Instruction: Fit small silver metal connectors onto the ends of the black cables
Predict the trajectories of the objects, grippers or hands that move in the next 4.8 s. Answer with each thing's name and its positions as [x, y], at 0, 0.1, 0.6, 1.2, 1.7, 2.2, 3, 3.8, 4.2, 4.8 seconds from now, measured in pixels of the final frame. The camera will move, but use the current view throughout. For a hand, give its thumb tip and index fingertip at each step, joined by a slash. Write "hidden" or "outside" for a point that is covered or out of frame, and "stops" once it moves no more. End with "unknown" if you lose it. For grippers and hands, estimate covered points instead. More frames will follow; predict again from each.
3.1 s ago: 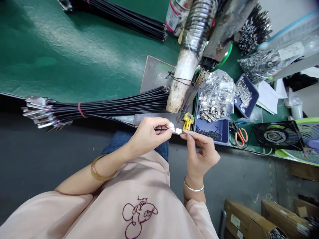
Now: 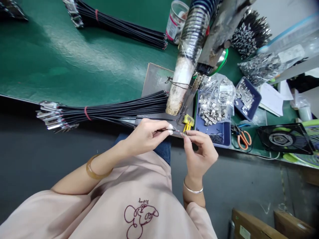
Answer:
small silver metal connector: [182, 135] [176, 133] [174, 132] [178, 132] [180, 129] [179, 125] [178, 127] stops
left hand: [170, 131]/[170, 135] [171, 133]/[167, 139] [170, 134]/[165, 141] [172, 137]/[169, 141] [172, 130]/[170, 136] [173, 126]/[170, 132] [173, 127]/[171, 132] [170, 131]/[172, 137] stops
right hand: [186, 138]/[186, 139] [181, 136]/[180, 135] [175, 139]/[173, 136] [191, 140]/[186, 140] [185, 136]/[186, 136] [179, 132]/[179, 133] [179, 132]/[178, 132] [181, 132]/[180, 134] [179, 131]/[179, 134] [181, 134]/[180, 136]

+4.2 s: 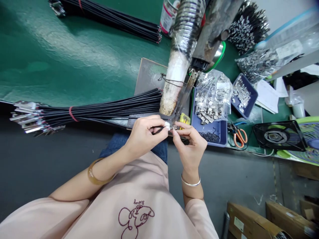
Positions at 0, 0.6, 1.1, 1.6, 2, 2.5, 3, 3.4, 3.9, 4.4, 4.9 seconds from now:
small silver metal connector: [173, 128] [174, 129] [173, 130] [173, 127] [173, 132] [170, 143] [174, 134] [174, 136] [172, 126] [172, 128] [172, 130]
left hand: [166, 127]/[166, 134] [166, 129]/[166, 136] [167, 130]/[168, 132] [166, 127]/[170, 129] [164, 133]/[165, 135] [162, 144]/[160, 149] [168, 137]/[164, 140] [165, 136]/[166, 142] [164, 132]/[163, 135] [164, 133]/[162, 136] [164, 135]/[161, 138]
right hand: [174, 132]/[174, 134] [176, 134]/[175, 137] [173, 134]/[173, 136] [173, 132]/[172, 134] [183, 137]/[184, 137] [184, 137]/[181, 141] [196, 121]/[195, 121] [198, 122]/[197, 122] [195, 129]/[195, 129] [175, 131]/[170, 135] [173, 130]/[171, 136]

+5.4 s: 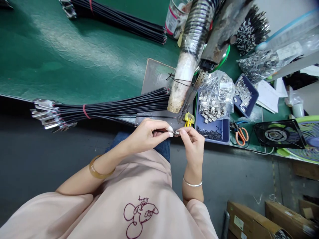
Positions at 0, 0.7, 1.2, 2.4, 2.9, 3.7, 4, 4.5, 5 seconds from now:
small silver metal connector: [177, 133] [182, 128] [179, 125] hidden hidden hidden hidden hidden hidden
small silver metal connector: hidden hidden hidden [205, 122] [199, 140] [175, 131] [175, 132] [179, 131] [181, 124]
left hand: [171, 133]/[170, 137] [173, 128]/[174, 132] [173, 126]/[173, 130] [168, 131]/[169, 132] [172, 133]/[174, 135] [175, 132]/[167, 142] [174, 135]/[166, 143] [173, 133]/[170, 136] [174, 127]/[169, 133]
right hand: [181, 130]/[177, 133] [185, 132]/[184, 132] [181, 129]/[181, 130] [205, 122]/[207, 124] [202, 138]/[207, 143] [178, 134]/[177, 132] [178, 135]/[176, 133] [181, 139]/[183, 139] [181, 133]/[181, 135]

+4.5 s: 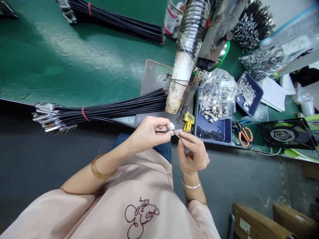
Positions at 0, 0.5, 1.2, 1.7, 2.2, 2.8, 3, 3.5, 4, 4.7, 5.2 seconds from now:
small silver metal connector: [177, 132] [179, 125] [179, 125] [179, 129] [179, 127] [178, 127] [178, 127] [178, 126] [178, 129] [180, 132] [181, 135]
left hand: [172, 134]/[169, 137] [173, 128]/[167, 134] [173, 127]/[168, 133] [174, 129]/[174, 134] [172, 127]/[171, 133] [173, 126]/[173, 132] [173, 127]/[172, 133] [173, 127]/[173, 133] [173, 129]/[172, 135] [172, 133]/[169, 140] [169, 137]/[168, 142]
right hand: [180, 141]/[181, 140] [180, 134]/[179, 136] [176, 135]/[176, 138] [181, 132]/[181, 133] [180, 131]/[180, 133] [179, 131]/[180, 134] [180, 132]/[181, 134] [179, 130]/[178, 132] [179, 134]/[179, 136] [190, 139]/[187, 137] [182, 139]/[181, 141]

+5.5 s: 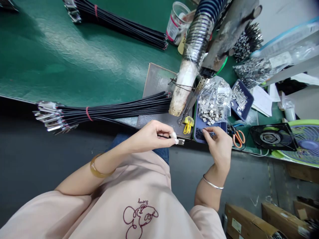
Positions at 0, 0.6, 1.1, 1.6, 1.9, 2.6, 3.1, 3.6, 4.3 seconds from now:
small silver metal connector: [181, 142] [180, 127] [178, 131] [181, 132] [181, 131] [178, 130] [171, 135] [161, 140] hidden
left hand: [176, 140]/[172, 145] [173, 132]/[170, 135] [173, 134]/[169, 137] [175, 133]/[175, 135] [176, 130]/[176, 134] [175, 129]/[176, 132] [173, 137]/[172, 139] [165, 114]/[165, 118] [175, 132]/[176, 133]
right hand: [204, 129]/[204, 132] [195, 134]/[195, 135] [182, 131]/[178, 135] [196, 135]/[196, 134] [188, 135]/[189, 134] [183, 132]/[184, 134] [217, 136]/[222, 131] [206, 126]/[208, 129] [196, 136]/[199, 141]

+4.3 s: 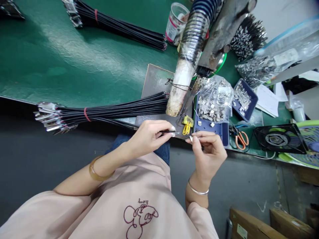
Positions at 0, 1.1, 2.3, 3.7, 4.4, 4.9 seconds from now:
small silver metal connector: [191, 138] [177, 134] [174, 131] [177, 133] [180, 125] [180, 126]
left hand: [172, 133]/[174, 134] [175, 137]/[168, 140] [172, 134]/[170, 134] stops
right hand: [194, 137]/[196, 142] [179, 143]/[180, 143] [177, 134]/[173, 138] [180, 140]/[182, 140] [178, 134]/[179, 136] [177, 136]/[177, 139]

